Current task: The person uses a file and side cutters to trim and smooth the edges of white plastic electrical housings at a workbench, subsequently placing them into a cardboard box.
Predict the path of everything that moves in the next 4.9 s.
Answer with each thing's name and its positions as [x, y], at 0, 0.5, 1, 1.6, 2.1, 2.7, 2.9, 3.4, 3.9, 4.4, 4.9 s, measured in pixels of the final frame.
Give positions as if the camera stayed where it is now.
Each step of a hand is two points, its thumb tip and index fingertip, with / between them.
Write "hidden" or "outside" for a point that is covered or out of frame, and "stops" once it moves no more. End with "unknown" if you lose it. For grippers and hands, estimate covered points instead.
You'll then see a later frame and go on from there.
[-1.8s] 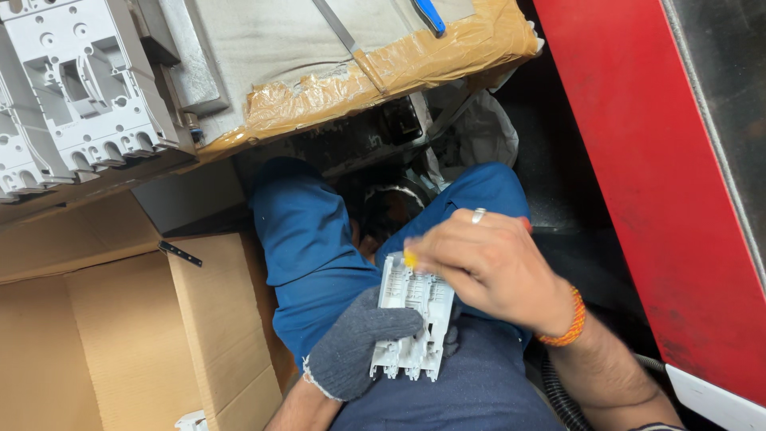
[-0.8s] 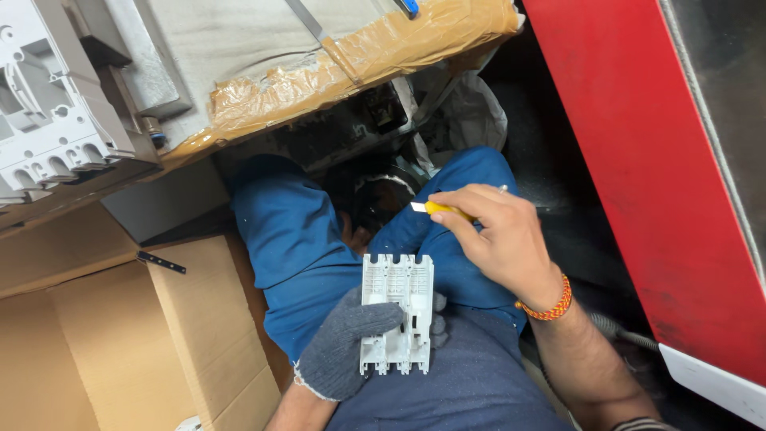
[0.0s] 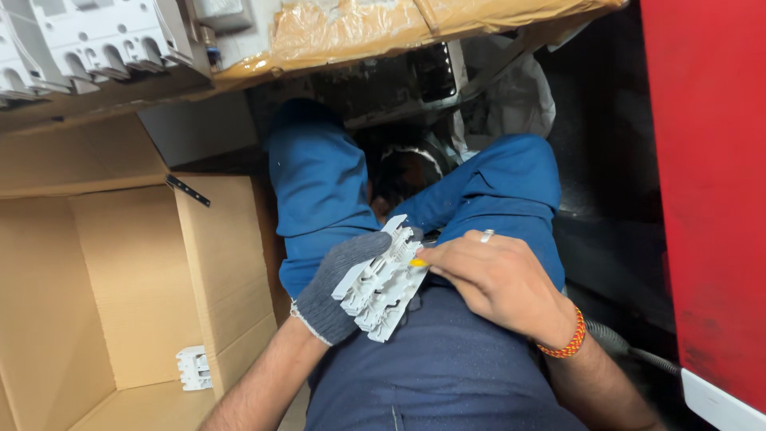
white plastic housing: [383, 281] [389, 290] [391, 292] [361, 231] [343, 252] [344, 261] [345, 263] [343, 246] [366, 236] [377, 229] [415, 212]
yellow utility knife: [421, 262] [410, 268] [426, 259] [447, 249] [387, 260] [399, 270] [388, 268] [421, 273] [491, 84] outside outside
left hand: [374, 250]/[397, 251] [393, 256]/[405, 253] [398, 261]/[409, 256] [323, 219]/[371, 172] [325, 252]/[349, 221] [328, 254]/[353, 231] [327, 255]/[350, 230] [295, 219]/[339, 175] [327, 188]/[372, 161] [344, 181]/[376, 161] [402, 220]/[393, 183]
right hand: [439, 269]/[423, 252] [429, 279]/[415, 268] [429, 280]/[417, 271] [454, 259]/[441, 241] [402, 280]/[406, 261] [402, 283]/[406, 271] [404, 287]/[407, 276] [418, 281]/[418, 264] [482, 109]/[500, 56] [471, 104]/[480, 73] [428, 234]/[435, 181]

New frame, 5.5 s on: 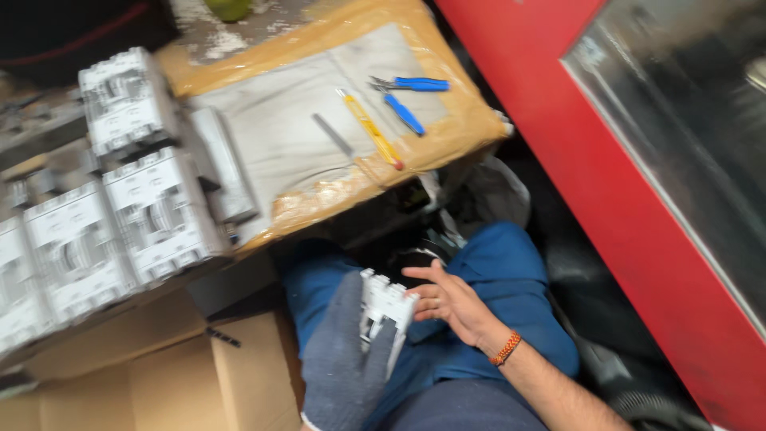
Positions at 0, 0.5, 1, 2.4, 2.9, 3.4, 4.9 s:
white plastic housing: [385, 314] [21, 138] [76, 116] [89, 137] [89, 137] hidden hidden
white plastic housing: hidden outside outside hidden [25, 338] outside outside
left hand: [382, 315]/[347, 270] [15, 151]/outside [56, 100]/[36, 93] unknown
right hand: [436, 266]/[410, 276] [412, 273]/[413, 284] [410, 276]/[414, 286] [410, 275]/[414, 282] [414, 272]/[416, 277] [402, 277]/[405, 282] [404, 277]/[406, 281]

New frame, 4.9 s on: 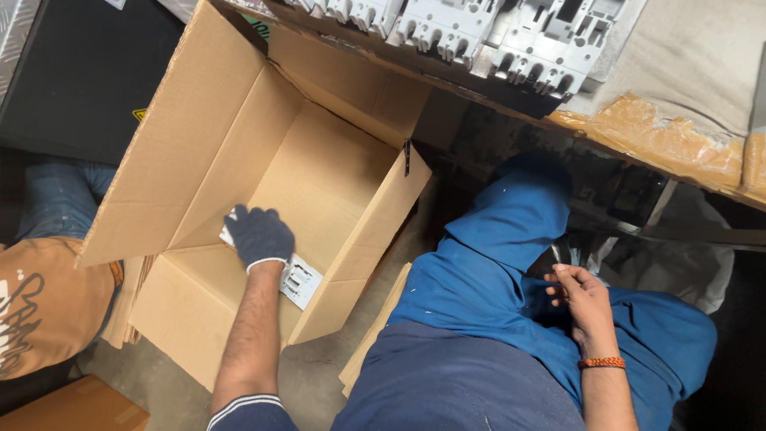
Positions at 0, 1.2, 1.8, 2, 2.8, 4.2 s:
left hand: [279, 223]/[269, 221] [670, 278]/[645, 238] [643, 288]/[618, 267] [644, 287]/[619, 265] [641, 287]/[612, 263] [643, 295]/[626, 266]
right hand: [560, 267]/[554, 270] [574, 270]/[568, 267] [586, 276]/[590, 261] [586, 279]/[592, 258] [583, 280]/[587, 258] [623, 266]/[604, 245]

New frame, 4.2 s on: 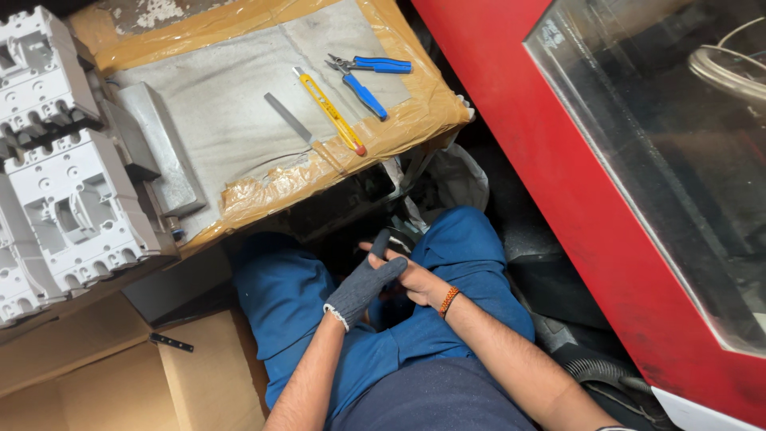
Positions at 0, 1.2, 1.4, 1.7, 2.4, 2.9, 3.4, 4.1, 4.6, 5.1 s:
left hand: [397, 260]/[387, 244] [384, 251]/[380, 234] [385, 255]/[381, 238] [405, 260]/[392, 247] [414, 266]/[395, 256] [419, 240]/[412, 234] [415, 253]/[406, 252] [396, 261]/[387, 258] [404, 263]/[404, 264] [391, 260]/[375, 249]
right hand: [372, 256]/[364, 248] [373, 276]/[374, 267] [372, 270]/[374, 266] [364, 281]/[360, 275] [378, 288]/[378, 279] [387, 275]/[383, 268] [383, 282]/[380, 272] [384, 268]/[380, 253] [379, 261]/[371, 259] [383, 281]/[376, 285]

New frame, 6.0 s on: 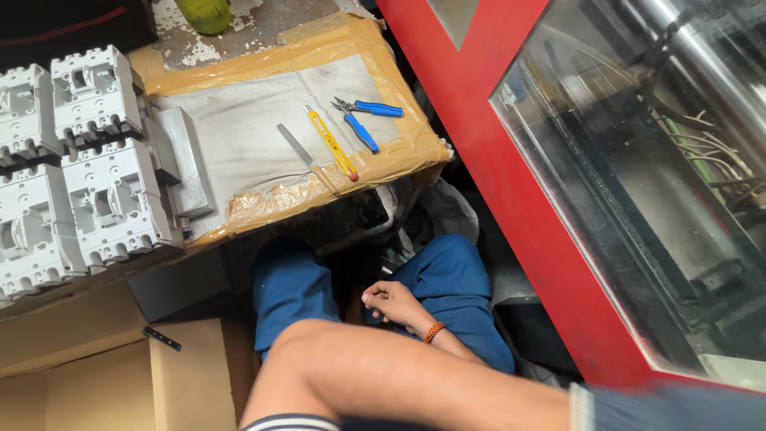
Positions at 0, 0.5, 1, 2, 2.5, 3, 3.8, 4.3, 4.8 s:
white plastic housing with sprue: hidden hidden hidden hidden hidden outside [449, 319] [443, 342] [453, 350]
red sliding machine door with window: [628, 168] [628, 168] [591, 169] outside outside outside [584, 54] [515, 84] [584, 148]
left hand: [661, 425]/[672, 370] outside [737, 364]/[742, 333] [651, 63]/[650, 20] [658, 73]/[648, 40] [653, 71]/[638, 48] [482, 347]/[447, 274] [469, 366]/[450, 316] [479, 375]/[463, 331]
right hand: [364, 299]/[365, 301] [368, 302]/[368, 302] [372, 301]/[371, 300] outside outside outside [515, 222]/[504, 239] [574, 95]/[529, 101] [719, 286]/[623, 270]

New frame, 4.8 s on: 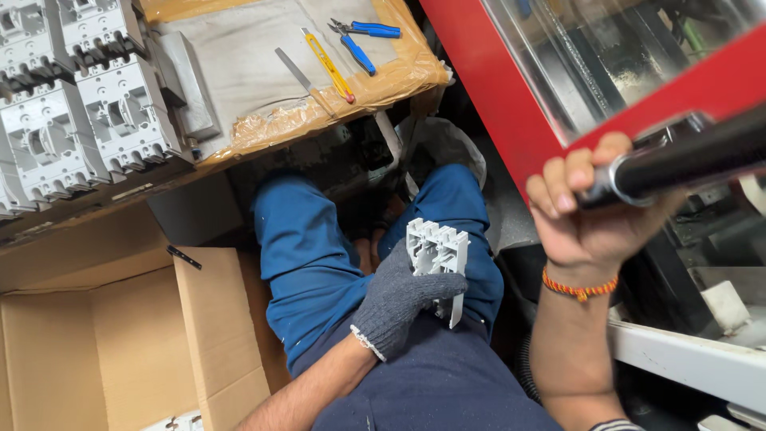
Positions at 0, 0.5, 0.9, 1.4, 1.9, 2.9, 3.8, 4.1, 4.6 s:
white plastic housing with sprue: [438, 263] [455, 265] [433, 254] [367, 225] [334, 214] [336, 227] [287, 59] [288, 73] [286, 71]
blue-handled side cutters: [360, 40] [360, 40] [360, 40] [360, 40] [360, 40] [360, 39] [394, 193] [359, 202] [337, 178]
red sliding machine door with window: [586, 72] [620, 132] [620, 141] stops
left hand: [460, 283]/[449, 249] [477, 288]/[463, 245] [452, 269]/[444, 234] [387, 242]/[363, 189] [310, 203]/[320, 193] [311, 209]/[322, 203] [315, 46]/[296, 51] [320, 22]/[296, 40] [311, 23]/[287, 36]
right hand: [695, 191]/[604, 179] [754, 332]/[762, 327] [628, 342]/[577, 297] [404, 229]/[384, 241] [362, 191]/[361, 175] [346, 55]/[353, 22] [384, 192]/[386, 194] [351, 222]/[358, 195] [328, 196]/[335, 164]

